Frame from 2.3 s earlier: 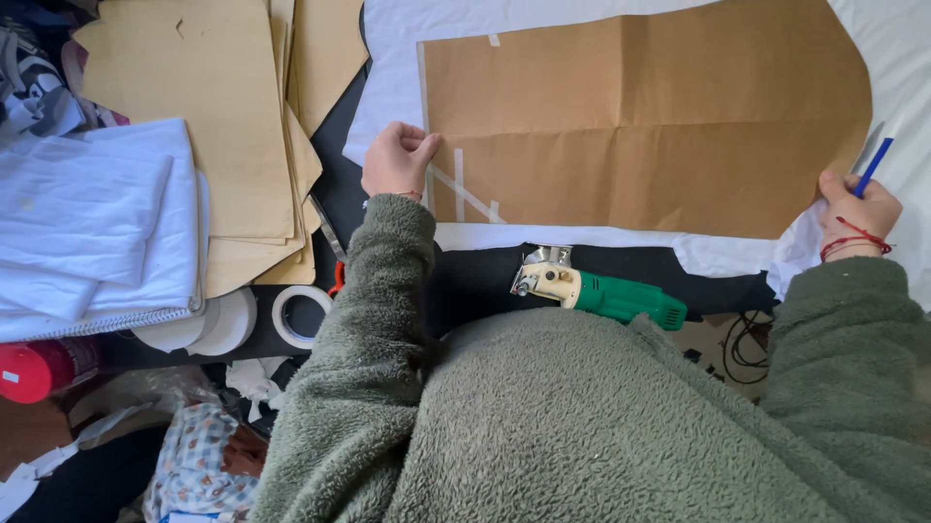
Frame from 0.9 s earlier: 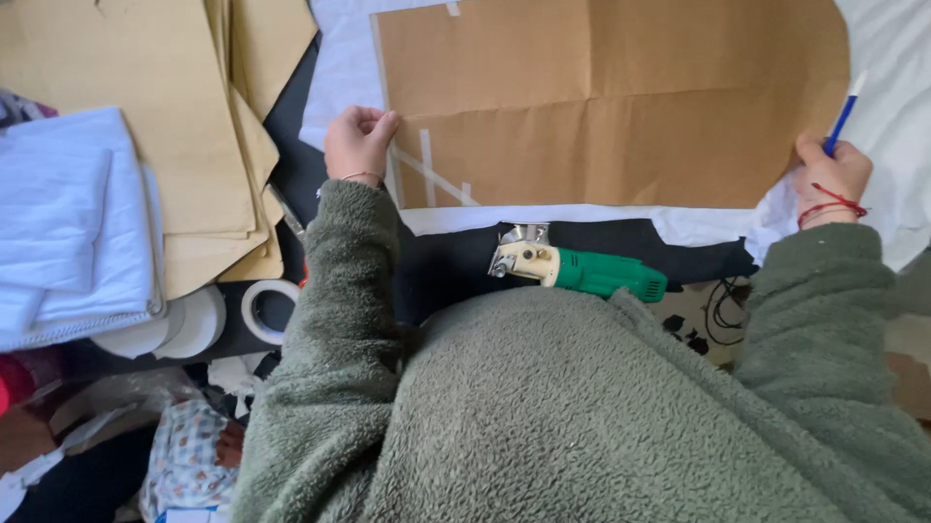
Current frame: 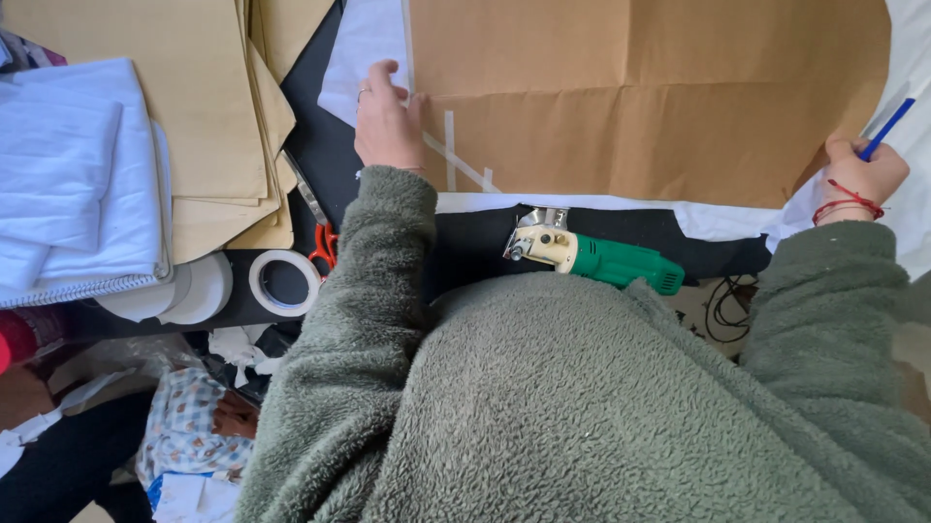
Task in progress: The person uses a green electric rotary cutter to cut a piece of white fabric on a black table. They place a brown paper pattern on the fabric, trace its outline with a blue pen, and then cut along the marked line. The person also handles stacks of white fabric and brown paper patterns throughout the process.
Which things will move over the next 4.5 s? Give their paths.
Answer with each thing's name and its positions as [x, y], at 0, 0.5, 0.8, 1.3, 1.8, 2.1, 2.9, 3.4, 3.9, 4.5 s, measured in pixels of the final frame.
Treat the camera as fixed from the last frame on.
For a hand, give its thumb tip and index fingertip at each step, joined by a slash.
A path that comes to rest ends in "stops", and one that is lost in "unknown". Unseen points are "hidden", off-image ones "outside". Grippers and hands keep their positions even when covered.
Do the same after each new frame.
brown paper sleeve pattern: [647, 87] [614, 52] stops
blue pen: [889, 126] [609, 31] [366, 118] [320, 4] outside outside outside outside outside outside
left hand: [419, 101]/[400, 78] [533, 172]/[503, 103] [527, 154]/[503, 112] [530, 165]/[503, 111] [525, 166]/[498, 98] [526, 165]/[505, 93] [696, 111]/[718, 17] [745, 113]/[776, 13] [722, 124]/[746, 26] [651, 139]/[675, 42]
right hand: [837, 139]/[849, 144] [618, 81]/[608, 97] [416, 158]/[419, 151] [398, 69]/[400, 60] outside outside outside outside [842, 70]/[858, 54] [819, 130]/[810, 120]

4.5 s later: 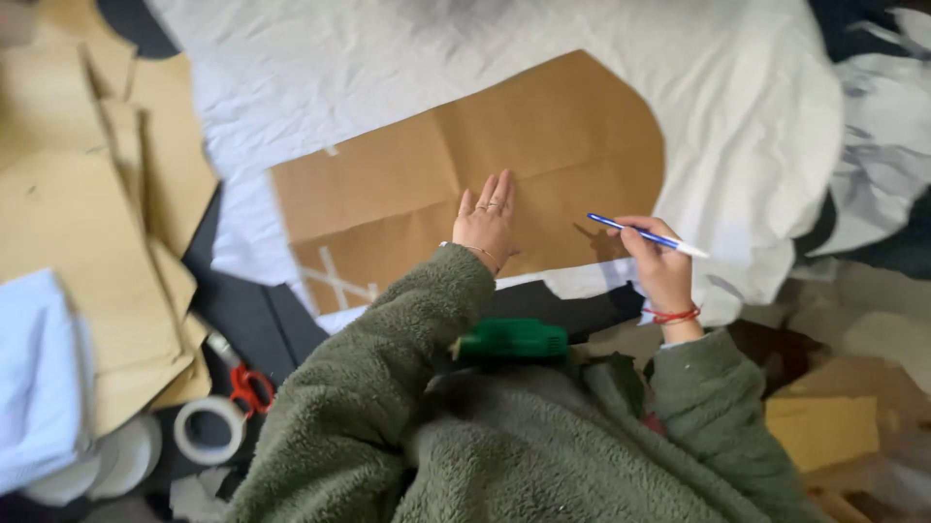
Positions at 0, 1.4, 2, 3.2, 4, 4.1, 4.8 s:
brown paper sleeve pattern: [468, 186] [468, 186] [468, 186] [667, 416] [739, 477] [732, 483] [773, 487]
blue pen: [647, 235] [520, 289] [716, 233] [628, 224] stops
green electric rotary cutter: [506, 341] [506, 341] [506, 341] [506, 341] [506, 341] [506, 341] [408, 417]
left hand: [515, 253]/[507, 181] [286, 319]/[299, 275] [294, 299]/[299, 266] [414, 254]/[398, 228] [522, 478]/[530, 456] [510, 486]/[515, 463] [311, 487]/[346, 483]
right hand: [621, 231]/[615, 223] [520, 293]/[508, 289] [701, 220]/[693, 241] unknown

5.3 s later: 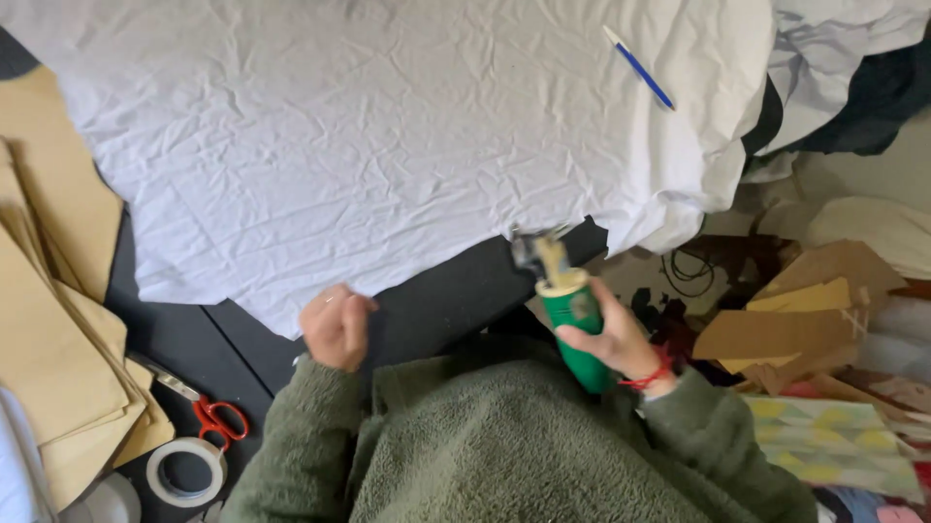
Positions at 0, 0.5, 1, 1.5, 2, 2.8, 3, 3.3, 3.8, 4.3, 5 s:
green electric rotary cutter: [570, 308] [601, 291] [597, 272] [606, 240] [617, 187] [671, 71] [689, 51] [695, 30] outside outside outside
left hand: [360, 295]/[369, 312] [545, 239]/[557, 223] [543, 240]/[557, 227] [544, 238]/[558, 227] [543, 235]/[557, 226] [666, 226]/[692, 191] [716, 227]/[720, 193] [703, 239]/[683, 227] [656, 266]/[632, 265] [593, 276]/[582, 268] [702, 251]/[694, 256]
right hand: [556, 332]/[564, 287] [585, 299]/[606, 279] [580, 267]/[597, 258] [590, 231]/[602, 225] [601, 182]/[609, 181] [649, 80]/[654, 70] [666, 61]/[667, 51] [676, 41]/[678, 29] [705, 5]/outside outside outside

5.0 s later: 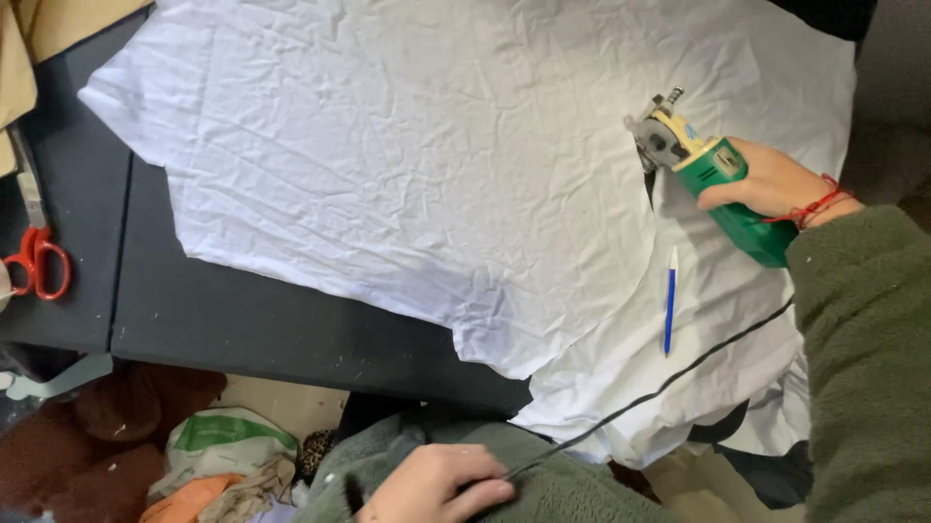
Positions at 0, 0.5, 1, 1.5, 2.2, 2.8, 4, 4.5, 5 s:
green electric rotary cutter: [710, 174] [710, 138] [642, 121] [578, 110] [514, 101] [439, 87] [425, 75] [380, 66] [332, 53]
left hand: [503, 486]/[497, 483] [586, 399]/[603, 404] [539, 380]/[558, 382] [486, 363]/[507, 365] [432, 348]/[456, 348] [381, 334]/[406, 332] [350, 310]/[370, 320] [340, 309]/[363, 319] [331, 308]/[354, 318]
right hand: [701, 198]/[701, 161] [719, 175]/[699, 132] [655, 155]/[635, 109] [592, 145]/[572, 105] [526, 132]/[506, 91] [450, 115]/[438, 77] [434, 108]/[426, 70] [391, 98]/[377, 56] [346, 87]/[335, 46]

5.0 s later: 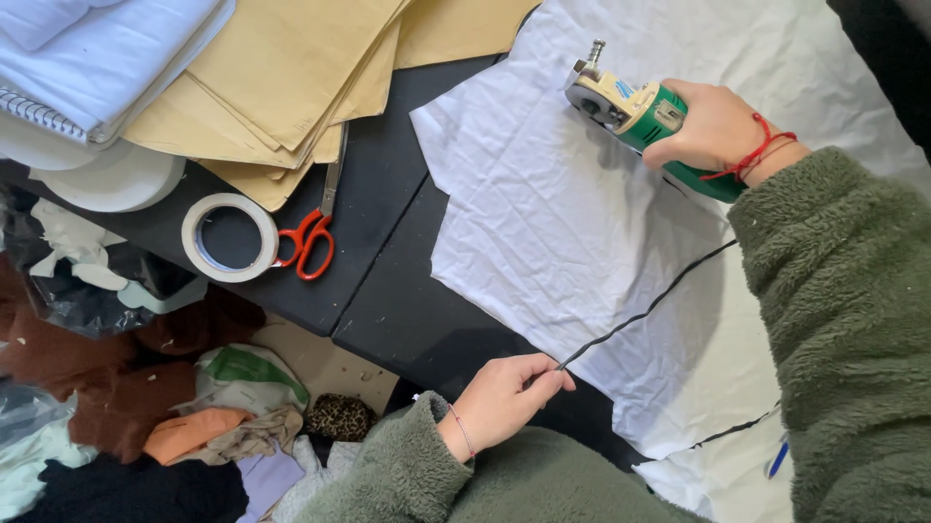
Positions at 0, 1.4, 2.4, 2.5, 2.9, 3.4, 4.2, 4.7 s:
green electric rotary cutter: [652, 121] [640, 102] [759, 496] [756, 494] [756, 487] [737, 470] [673, 409] [635, 373]
white fabric sheet: [626, 232] [626, 232] [626, 232] [671, 281] [681, 285] [690, 288] [689, 278] [691, 272]
left hand: [561, 377]/[568, 390] [557, 432]/[562, 439] [642, 489]/[658, 476] [640, 486]/[657, 472] [637, 479]/[664, 464] [642, 483]/[670, 468] [642, 482]/[663, 470] [637, 480]/[650, 473]
right hand: [651, 161]/[652, 111] [629, 155]/[651, 98] outside/[767, 481] outside/[762, 475] outside/[761, 473] [731, 508]/[737, 451] [672, 444]/[681, 388] [634, 408]/[643, 355]

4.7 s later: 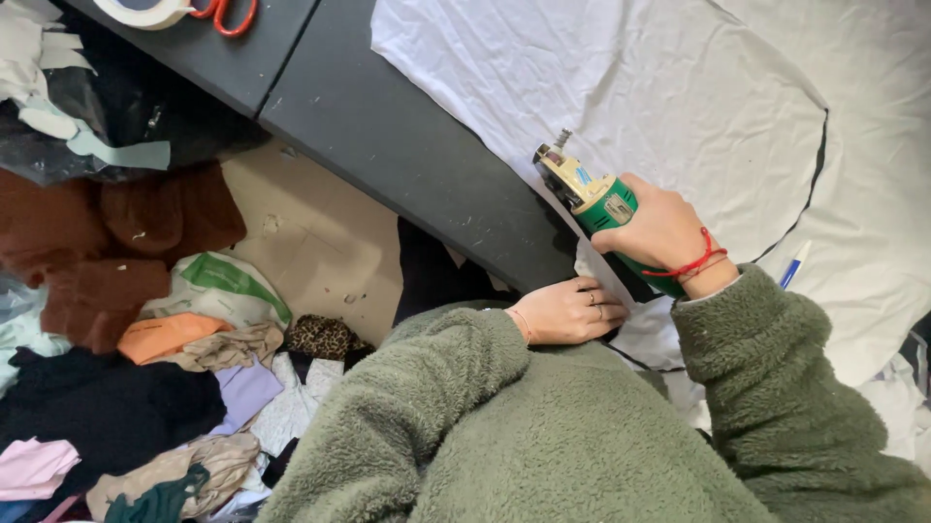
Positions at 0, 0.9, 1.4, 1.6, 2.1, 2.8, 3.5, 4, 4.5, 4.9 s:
green electric rotary cutter: [602, 208] [559, 158] [560, 157] [554, 142] [516, 102] [459, 46] [383, 162] [380, 138] [420, 93] [468, 50]
white fabric sheet: [669, 131] [643, 108] [635, 67] [631, 65] [612, 44] [623, 34] [549, 43] [559, 45] [580, 33] [598, 37]
left hand: [597, 326]/[611, 320] [570, 321]/[596, 312] [455, 129]/[462, 116] [456, 131]/[465, 117] [449, 125]/[457, 113] [451, 122]/[459, 107] [339, 88]/[342, 47] [323, 74]/[347, 64] [321, 58]/[341, 59] [317, 46]/[339, 49]
right hand: [598, 240]/[612, 193] [553, 194]/[566, 149] [553, 192]/[567, 151] [545, 182]/[556, 132] [507, 139]/[529, 98] [453, 86]/[475, 43] [347, 153]/[396, 163] [350, 117]/[395, 147] [395, 59]/[437, 97] [442, 16]/[473, 58]

